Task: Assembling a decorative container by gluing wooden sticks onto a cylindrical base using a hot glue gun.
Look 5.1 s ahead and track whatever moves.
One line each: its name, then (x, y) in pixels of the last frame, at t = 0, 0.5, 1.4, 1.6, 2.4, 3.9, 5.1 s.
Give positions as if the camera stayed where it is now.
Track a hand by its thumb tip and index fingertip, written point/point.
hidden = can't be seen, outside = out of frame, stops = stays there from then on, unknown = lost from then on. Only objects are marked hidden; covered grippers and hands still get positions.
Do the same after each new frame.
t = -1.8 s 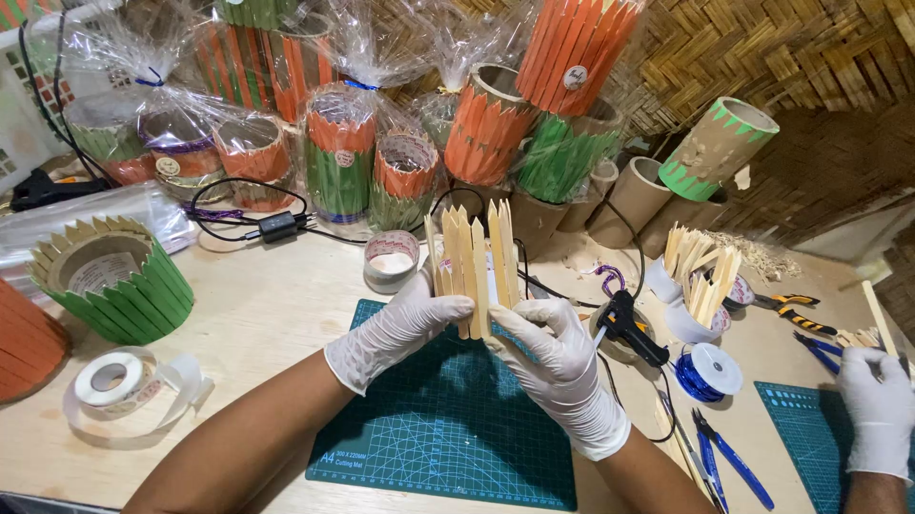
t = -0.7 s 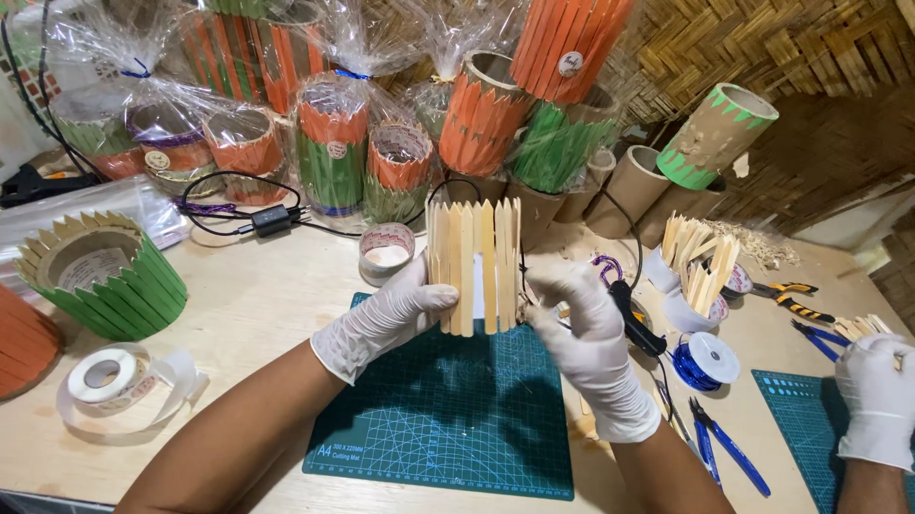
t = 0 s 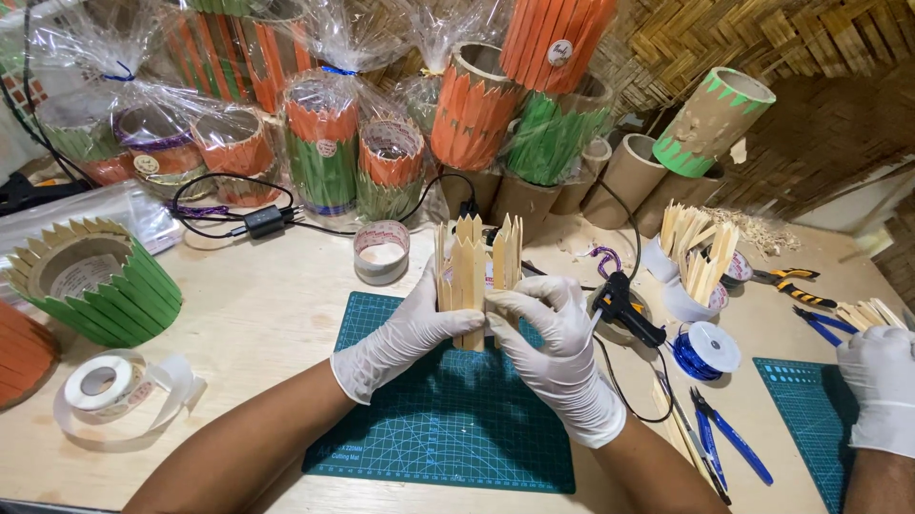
wooden-stick covered cylindrical container: (476, 278) (468, 272) (476, 284) (483, 297) (480, 300) (515, 261) (434, 261)
pointed wooden stick: (479, 290) (472, 284) (516, 285) (520, 289) hidden (555, 294) (505, 389)
left hand: (489, 322)/(467, 243) (486, 309)/(462, 242) (490, 322)/(479, 255) (489, 337)/(481, 260) (487, 345)/(471, 254) (509, 319)/(511, 204) (439, 290)/(429, 240)
right hand: (486, 314)/(491, 298) (477, 328)/(484, 286) (526, 285)/(525, 259) (530, 282)/(521, 252) (777, 319)/(784, 306) (567, 276)/(564, 243) (526, 461)/(522, 444)

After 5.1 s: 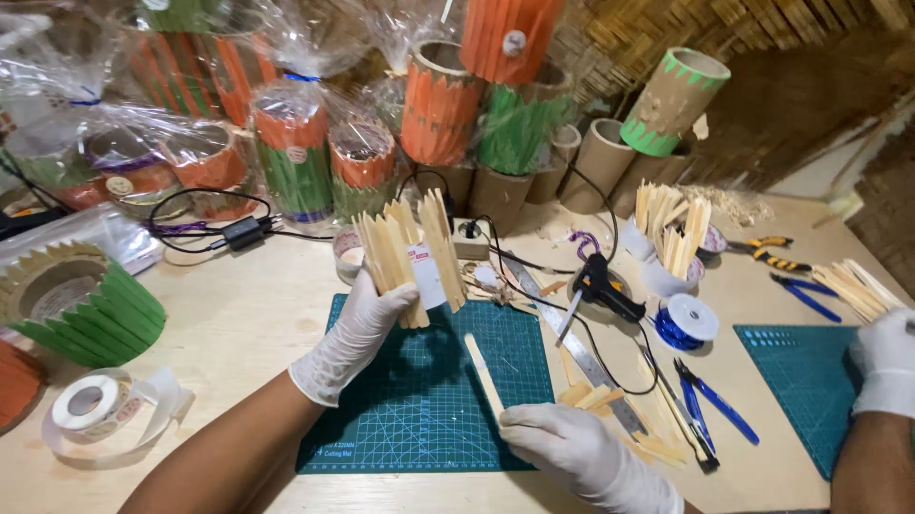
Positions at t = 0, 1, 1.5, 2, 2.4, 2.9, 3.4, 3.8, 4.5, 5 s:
wooden-stick covered cylindrical container: (412, 261) (423, 288) (424, 289) (434, 293) (433, 294) (434, 296) (434, 296) (433, 292) stops
black hot glue gun: (603, 287) (600, 253) (520, 352) (506, 358) (510, 359) (514, 362) (516, 362) (519, 360) stops
pointed wooden stick: (485, 377) (450, 366) stops
left hand: (417, 289)/(406, 242) (412, 322)/(431, 256) (426, 318)/(415, 259) (431, 326)/(408, 257) (431, 327)/(415, 260) (432, 327)/(412, 257) (431, 327)/(414, 258) (431, 327)/(418, 258) (430, 318)/(421, 253) (430, 318)/(417, 249)
right hand: (515, 448)/(510, 431) (610, 276)/(605, 248) (511, 385)/(501, 357) (503, 390)/(484, 367) (505, 388)/(488, 372) (508, 392)/(497, 369) (506, 392)/(493, 379) (507, 389)/(495, 381) (509, 389)/(503, 367) (505, 385)/(498, 369)

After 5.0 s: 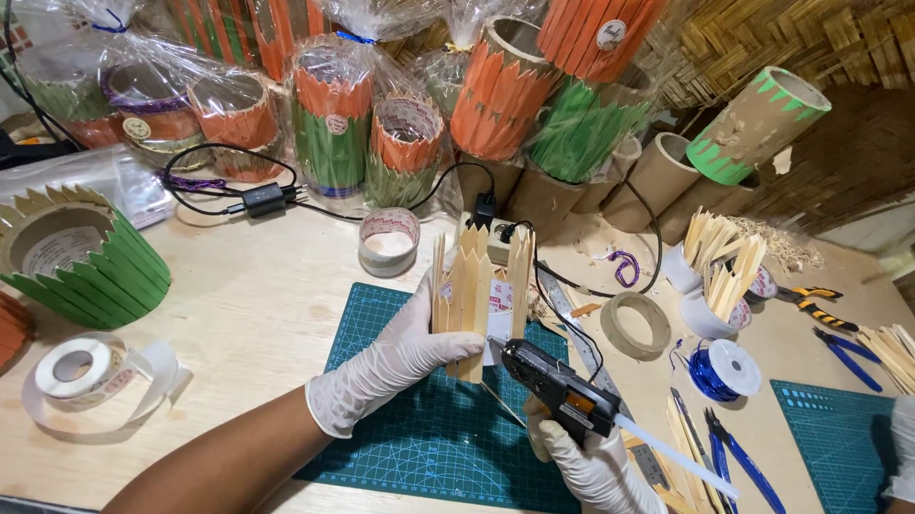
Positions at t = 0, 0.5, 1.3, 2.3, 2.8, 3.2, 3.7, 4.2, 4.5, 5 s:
wooden-stick covered cylindrical container: (480, 301) (463, 279) (453, 285) (419, 264) (413, 257) (413, 258) (419, 279) (421, 290) stops
black hot glue gun: (562, 390) (536, 374) (634, 320) (652, 321) stops
pointed wooden stick: (503, 405) (503, 405) (503, 405) (555, 338) (500, 396) stops
left hand: (479, 340)/(464, 252) (475, 326)/(436, 230) (465, 301)/(450, 254) (405, 277)/(396, 231) (400, 278)/(401, 232) (394, 287)/(416, 244) (402, 299)/(421, 262) (402, 304)/(421, 270) (404, 309)/(424, 269) (406, 312)/(427, 276)
right hand: (539, 418)/(530, 394) (549, 406)/(549, 366) (619, 338)/(625, 305) (564, 358)/(543, 329) (608, 381)/(588, 363) (625, 468)/(606, 446) (753, 291)/(746, 259) (793, 293)/(783, 263) (729, 269)/(724, 253) (737, 264)/(755, 250)

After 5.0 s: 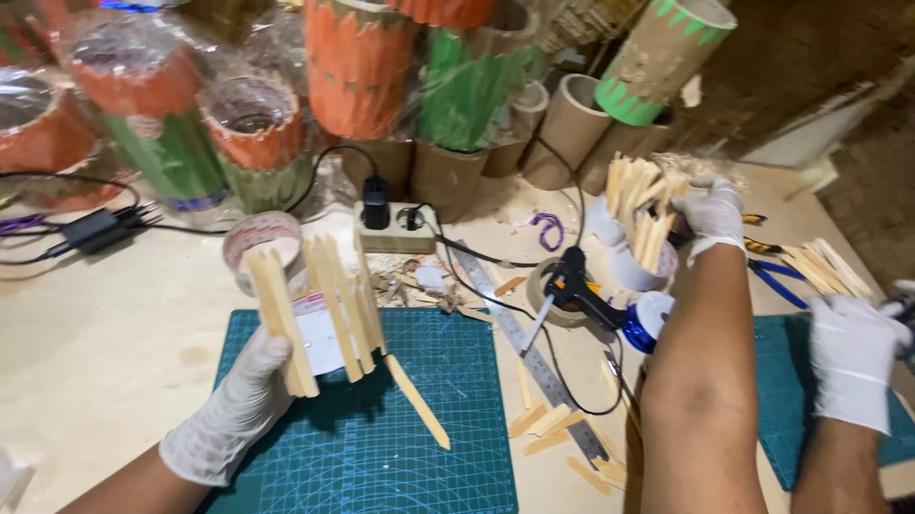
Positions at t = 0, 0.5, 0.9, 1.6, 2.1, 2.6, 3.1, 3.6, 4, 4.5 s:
wooden-stick covered cylindrical container: (315, 314) (304, 305) (309, 289) (350, 327) (354, 332) (361, 334) (359, 321) (356, 322) (355, 323) (356, 310)
pointed wooden stick: hidden (716, 184) (619, 206) (428, 361) (388, 328) (386, 346) (399, 341) (372, 340) (364, 348) (382, 377)
left hand: (289, 344)/(326, 286) (279, 330)/(311, 273) (283, 325)/(324, 255) (319, 371)/(354, 290) (347, 353)/(359, 284) (353, 352)/(358, 282) (348, 337)/(350, 277) (357, 343)/(349, 269) (367, 359)/(350, 276) (353, 368)/(335, 254)
right hand: (670, 203)/(686, 185) (726, 171)/(735, 161) (632, 183)/(641, 172) (419, 347)/(411, 276) (376, 303)/(371, 253) (384, 317)/(366, 264) (395, 312)/(374, 258) (366, 318)/(359, 250) (346, 319)/(338, 259) (386, 358)/(366, 351)

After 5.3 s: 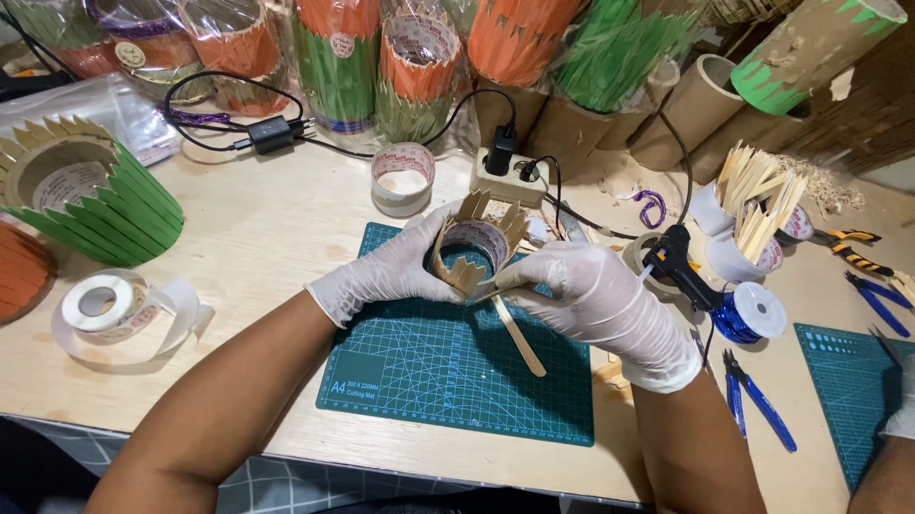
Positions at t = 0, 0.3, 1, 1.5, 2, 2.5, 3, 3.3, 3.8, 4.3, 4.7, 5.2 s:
pointed wooden stick: (485, 291) (484, 292) (481, 290) (475, 288) (475, 286) (475, 286) (477, 285) (478, 286) (482, 283) (483, 280) (483, 280) (613, 260)
left hand: (476, 305)/(487, 203) (475, 305)/(484, 207) (474, 306)/(484, 208) (473, 306)/(483, 207) (473, 305)/(481, 208) (471, 307)/(481, 209) (473, 306)/(482, 208) (472, 305)/(481, 206) (464, 314)/(451, 184) (478, 309)/(462, 191) (491, 301)/(474, 189) (464, 299)/(446, 196)
right hand: (505, 288)/(496, 286) (499, 290)/(494, 289) (492, 282)/(491, 284) (482, 276)/(491, 276) (483, 268)/(491, 269) (485, 267)/(494, 269) (484, 270)/(494, 272) (485, 272)/(495, 273) (488, 270)/(497, 274) (488, 270)/(500, 274) (484, 272)/(494, 272) (564, 248)/(549, 231)

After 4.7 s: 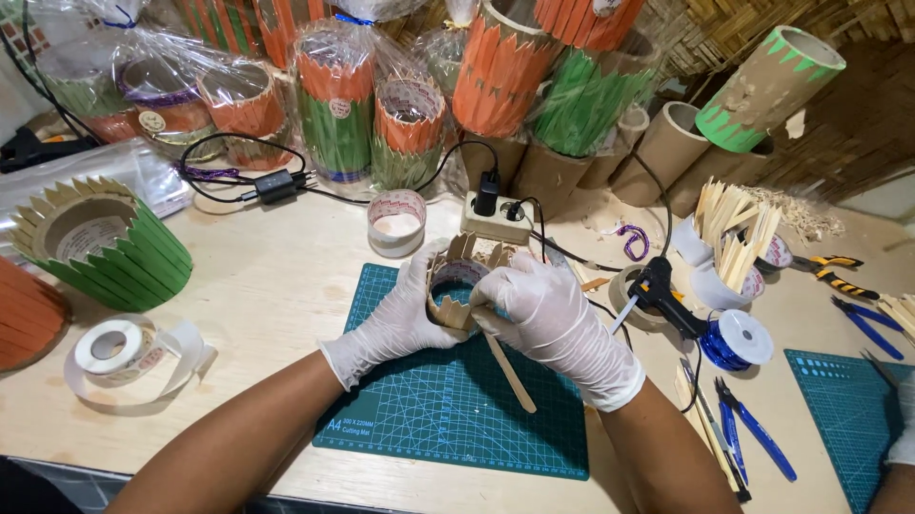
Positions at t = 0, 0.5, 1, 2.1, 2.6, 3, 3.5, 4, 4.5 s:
wooden-stick covered cylindrical container: (466, 286) (465, 281) (438, 248) (445, 271) (431, 249) (440, 254) (452, 267) (467, 273) (457, 271)
black hot glue gun: (663, 294) (663, 294) (663, 294) (663, 294) (663, 294) (652, 286) (640, 268) (568, 326) (534, 337)
pointed wooden stick: (470, 316) (578, 293) (517, 371) (541, 310) (508, 343) (508, 343) (508, 343) (508, 343) hidden
left hand: (483, 336)/(463, 231) (458, 335)/(438, 239) (451, 299)/(436, 237) (452, 311)/(439, 237) (446, 291)/(431, 243) (458, 292)/(440, 242) (460, 306)/(453, 250) (453, 315)/(462, 257) (455, 306)/(451, 247)
right hand: (475, 309)/(484, 308) (545, 284)/(529, 268) (515, 389)/(508, 365) (547, 327)/(538, 292) (583, 319)/(563, 292) (665, 326)/(671, 282) (650, 324)/(657, 246) (556, 370)/(553, 344) (530, 375)/(531, 371)

